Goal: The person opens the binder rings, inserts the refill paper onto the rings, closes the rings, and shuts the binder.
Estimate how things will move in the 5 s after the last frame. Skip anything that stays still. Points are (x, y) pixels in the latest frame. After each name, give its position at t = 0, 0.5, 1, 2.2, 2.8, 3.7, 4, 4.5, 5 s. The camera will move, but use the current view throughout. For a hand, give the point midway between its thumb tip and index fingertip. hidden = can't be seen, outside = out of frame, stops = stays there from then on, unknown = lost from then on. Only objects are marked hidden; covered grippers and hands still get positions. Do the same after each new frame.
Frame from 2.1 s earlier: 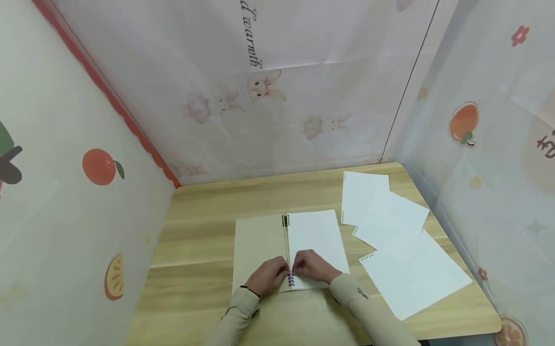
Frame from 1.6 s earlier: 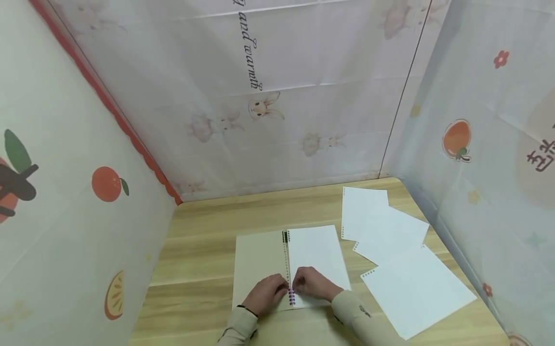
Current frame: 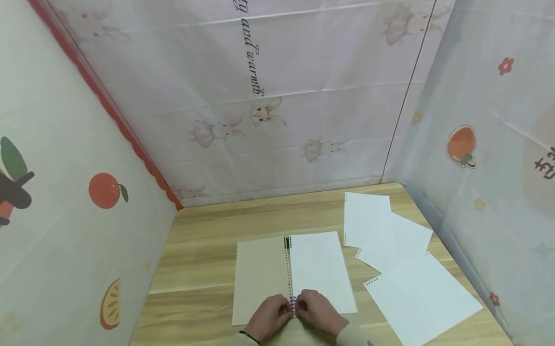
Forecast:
left hand: (288, 313) (288, 311) (286, 310) (275, 293) (274, 293) (317, 282) (350, 287) (370, 283) (379, 296)
right hand: (293, 312) (294, 311) (295, 309) (309, 287) (309, 287) (381, 277) (430, 281) (446, 296) (446, 299)

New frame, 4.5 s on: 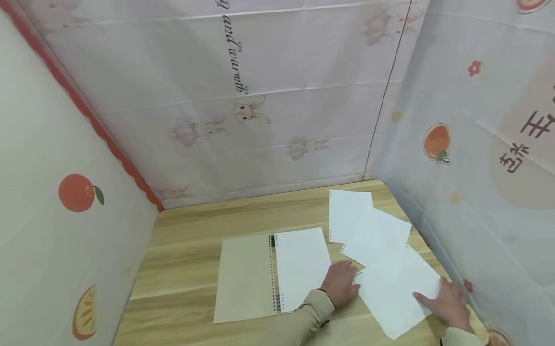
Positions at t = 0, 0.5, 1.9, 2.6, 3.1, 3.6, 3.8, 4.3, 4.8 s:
white punched refill sheet: (402, 288) (405, 290) (404, 284) (384, 266) (347, 262) (314, 251) (306, 250) (302, 251) (302, 258)
left hand: (354, 276) (362, 289) (359, 287) (343, 268) (310, 266) (284, 266) (278, 267) (263, 265) (248, 273)
right hand: (424, 285) (424, 288) (425, 291) (408, 263) (369, 247) (333, 254) (326, 257) (322, 258) (321, 262)

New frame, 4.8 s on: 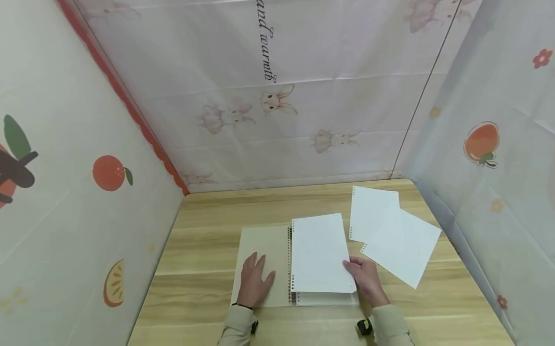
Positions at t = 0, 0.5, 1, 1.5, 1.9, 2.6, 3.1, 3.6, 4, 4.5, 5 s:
left hand: (266, 263) (268, 269) (267, 268) (268, 267) (268, 267) (269, 270) (269, 271) (268, 271) (272, 270) (298, 262) (330, 262)
right hand: (340, 260) (342, 263) (342, 264) (344, 261) (345, 264) (327, 271) (327, 276) (327, 277) (338, 269) (365, 258) (391, 251)

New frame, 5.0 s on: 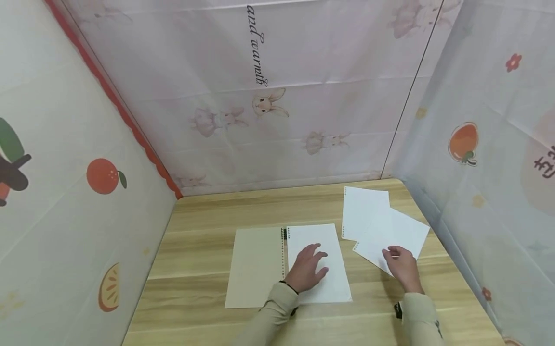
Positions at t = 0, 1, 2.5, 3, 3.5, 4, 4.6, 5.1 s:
white punched refill sheet: (391, 242) (394, 243) (395, 249) (395, 248) (395, 248) (395, 237) (361, 236) (330, 243)
left hand: (323, 261) (356, 253) (366, 270) (367, 271) (366, 271) (356, 252) (326, 248) (299, 256)
right hand: (382, 249) (407, 243) (406, 251) (407, 251) (418, 251) (416, 244) (382, 239) (350, 240)

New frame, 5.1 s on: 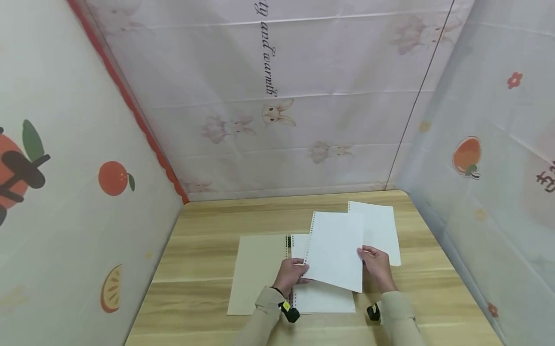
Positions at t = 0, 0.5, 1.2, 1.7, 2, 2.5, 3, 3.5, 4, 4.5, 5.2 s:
white punched refill sheet: (335, 250) (319, 250) (316, 256) (317, 261) (319, 263) (319, 264) (319, 261) (319, 264) (319, 265) stops
left hand: (303, 263) (289, 267) (280, 268) (269, 276) stops
right hand: (355, 248) (340, 253) (335, 258) (337, 264) (338, 265) (339, 266) (339, 263) (339, 267) (339, 268) (340, 268) (342, 263)

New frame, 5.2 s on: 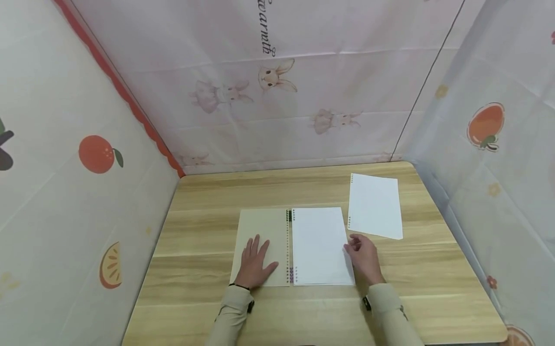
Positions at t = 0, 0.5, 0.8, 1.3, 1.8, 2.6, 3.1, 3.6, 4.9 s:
right hand: (343, 241) (329, 249) (329, 250) (331, 251) (335, 253) (386, 228) (396, 218) (393, 215) (387, 220)

